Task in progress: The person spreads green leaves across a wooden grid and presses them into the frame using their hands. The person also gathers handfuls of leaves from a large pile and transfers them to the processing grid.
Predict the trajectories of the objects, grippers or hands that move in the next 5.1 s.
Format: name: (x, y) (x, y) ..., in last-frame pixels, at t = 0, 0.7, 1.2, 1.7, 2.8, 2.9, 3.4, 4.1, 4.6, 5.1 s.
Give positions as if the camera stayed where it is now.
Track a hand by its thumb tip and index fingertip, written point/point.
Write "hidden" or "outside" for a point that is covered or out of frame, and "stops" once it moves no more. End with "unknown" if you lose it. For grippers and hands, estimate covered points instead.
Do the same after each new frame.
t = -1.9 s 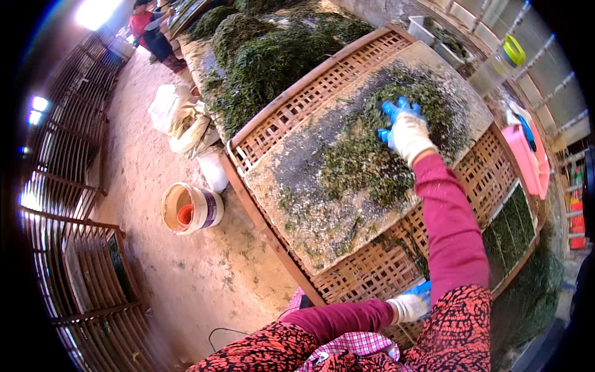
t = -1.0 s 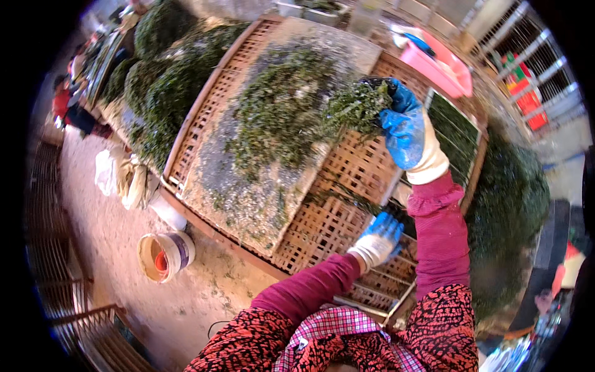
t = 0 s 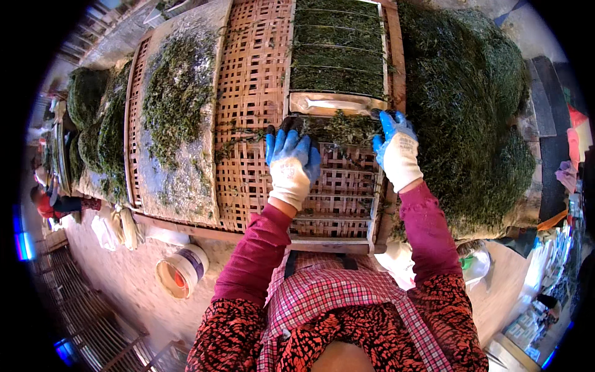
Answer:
wooden press block with white handle: (336, 105) (336, 105) (336, 105) (336, 105) (336, 105) (336, 105) (336, 105) (336, 105) (328, 132) (350, 135)
handful of chopped green leaves: (350, 129) (336, 130) hidden hidden hidden hidden hidden hidden hidden hidden
bundle of long green strands: (314, 132) (314, 132) (314, 132) (335, 127) (313, 127) (313, 127) (290, 119) (325, 130) hidden hidden
left hand: (311, 149)/(306, 137) (306, 149)/(302, 138) (324, 130)/(323, 122) (337, 160)/(330, 141) (333, 155)/(319, 134) (326, 156)/(320, 144) (340, 161)/(330, 149) (305, 151)/(298, 139) (312, 154)/(290, 133) (295, 152)/(269, 133)
right hand: (380, 138)/(382, 113) (359, 148)/(348, 134) (375, 140)/(375, 128) (346, 147)/(344, 129) (337, 131)/(331, 116) (297, 126)/(289, 107) (308, 130)/(299, 118) (355, 125)/(364, 115) (340, 134)/(346, 131) (456, 181)/(474, 177)

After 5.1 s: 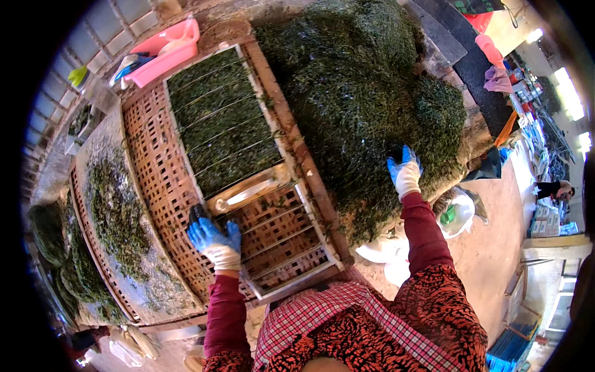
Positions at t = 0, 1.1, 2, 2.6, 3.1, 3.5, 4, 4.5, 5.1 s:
bundle of long green strands: hidden (519, 57) (424, 75) (426, 107) (427, 77) (434, 45) (348, 95) (321, 191) (227, 221)
left hand: (228, 222)/(199, 217) (214, 221)/(195, 212) (409, 106)/(428, 96) (478, 98)/(465, 85) (498, 64)/(489, 54) unknown
right hand: (388, 160)/(403, 145) (532, 36)/(520, 14) (475, 65)/(448, 22) (435, 115)/(420, 106) (448, 138)/(462, 111) (383, 156)/(382, 158) (435, 123)/(436, 119) (398, 196)/(362, 198) (273, 202)/(276, 192)

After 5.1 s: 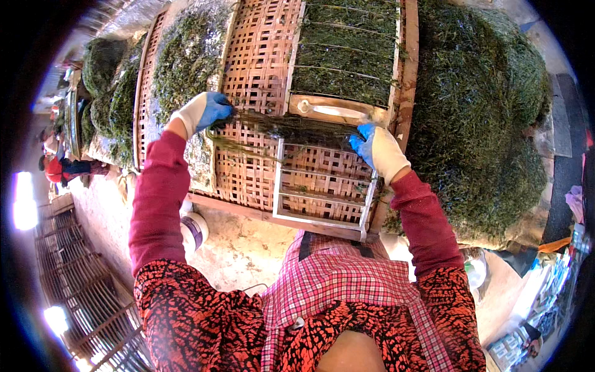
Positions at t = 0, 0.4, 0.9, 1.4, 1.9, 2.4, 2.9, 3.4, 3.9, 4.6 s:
bundle of long green strands: (294, 128) (332, 139) (331, 130) stops
handful of chopped green leaves: hidden hidden hidden hidden (187, 79) (178, 78) (216, 75) (315, 128) (331, 131) hidden
left hand: (231, 111)/(232, 105) (318, 167)/(314, 141) (316, 163)/(312, 139) (327, 164)/(321, 146) (344, 165)/(351, 149) (348, 170)/(355, 155) (332, 167)/(329, 143) (310, 172)/(303, 150) (307, 154)/(306, 138) (344, 170)/(339, 147)
right hand: (353, 138)/(361, 132) (378, 143)/(385, 147) (389, 140)/(391, 126) (283, 120)/(280, 105) (188, 80)/(192, 79) (178, 81)/(175, 75) (224, 78)/(224, 53) (339, 140)/(339, 123) (350, 155)/(349, 144) (395, 160)/(403, 136)

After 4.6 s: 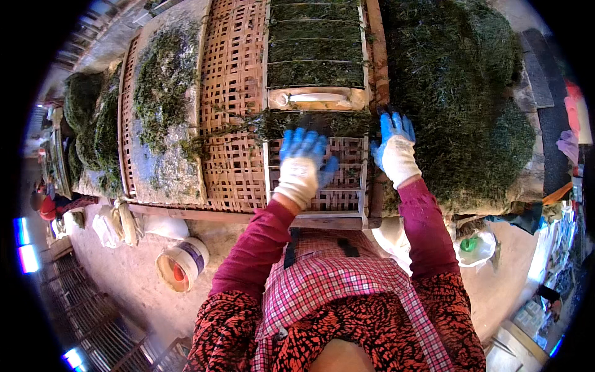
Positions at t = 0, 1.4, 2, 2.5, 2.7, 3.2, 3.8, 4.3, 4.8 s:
wooden press block with white handle: (316, 98) (316, 98) (316, 98) (301, 98) (304, 118) (358, 128) stops
bundle of long green strands: (316, 125) (264, 133) (314, 121) (278, 124) (278, 124) hidden hidden hidden hidden
bundle of long green strands: hidden hidden hidden hidden hidden hidden (446, 138) (543, 119) (531, 87)
left hand: (332, 157)/(322, 136) (316, 152)/(309, 141) (326, 147)/(317, 125) (276, 131)/(274, 121) (250, 131)/(249, 120) (339, 113)/(331, 91) (312, 115)/(302, 90) (319, 113)/(304, 89) (361, 96)/(349, 64)
right hand: (381, 140)/(383, 114) (278, 136)/(268, 129) (342, 129)/(338, 117) (314, 102)/(318, 90) (326, 130)/(329, 125) (423, 135)/(430, 126) (445, 148)/(453, 134) (550, 119)/(553, 105) (555, 85)/(548, 70)

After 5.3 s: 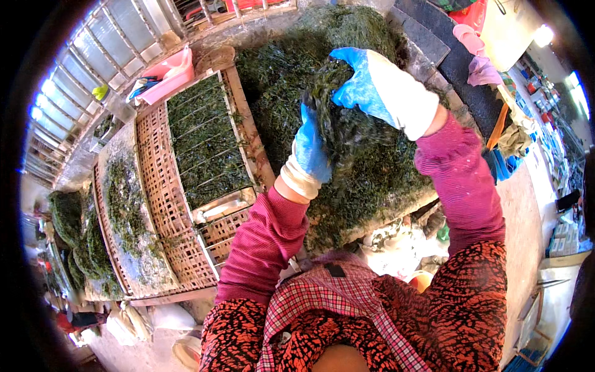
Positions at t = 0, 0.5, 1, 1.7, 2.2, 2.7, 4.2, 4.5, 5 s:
bundle of long green strands: (335, 112) (352, 135) (330, 80) (363, 109) (355, 92) (207, 56) (222, 231) (246, 223) (229, 229)
left hand: (303, 95)/(349, 88) (351, 127)/(354, 121) (310, 40)/(322, 42) (358, 109)/(367, 93) (375, 92)/(374, 79) (214, 25)/outside (174, 241)/(168, 230) (232, 251)/(223, 235) (235, 247)/(225, 235)
right hand: (335, 98)/(328, 70) (372, 150)/(377, 141) (381, 154)/(372, 150) (391, 118)/(389, 107) (349, 150)/(344, 131) (381, 163)/(380, 160) (248, 223)/(256, 215) (265, 218)/(270, 212) (269, 205)/(265, 194)

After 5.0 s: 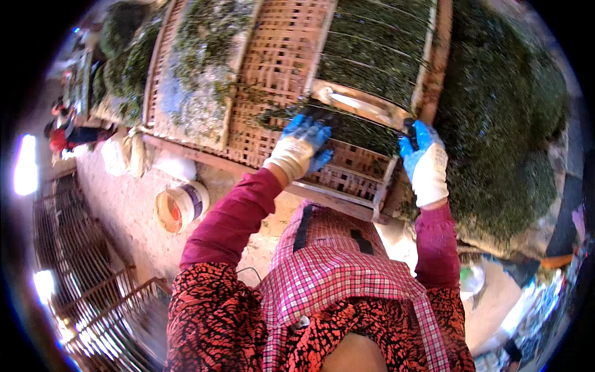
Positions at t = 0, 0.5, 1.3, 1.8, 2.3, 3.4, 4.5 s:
handful of chopped green leaves: hidden hidden (200, 20) (180, 32) (230, 29) (361, 133) (361, 133)
left hand: (329, 151)/(327, 129) (336, 153)/(336, 129) (344, 150)/(351, 137) (345, 156)/(351, 133) (350, 162)/(359, 137) (331, 147)/(328, 129) (322, 140)/(330, 130)
right hand: (404, 142)/(408, 129) (309, 96)/(307, 80) (201, 35)/(198, 18) (184, 36)/(179, 30) (229, 27)/(228, 18) (389, 146)/(398, 128) (383, 157)/(382, 143)

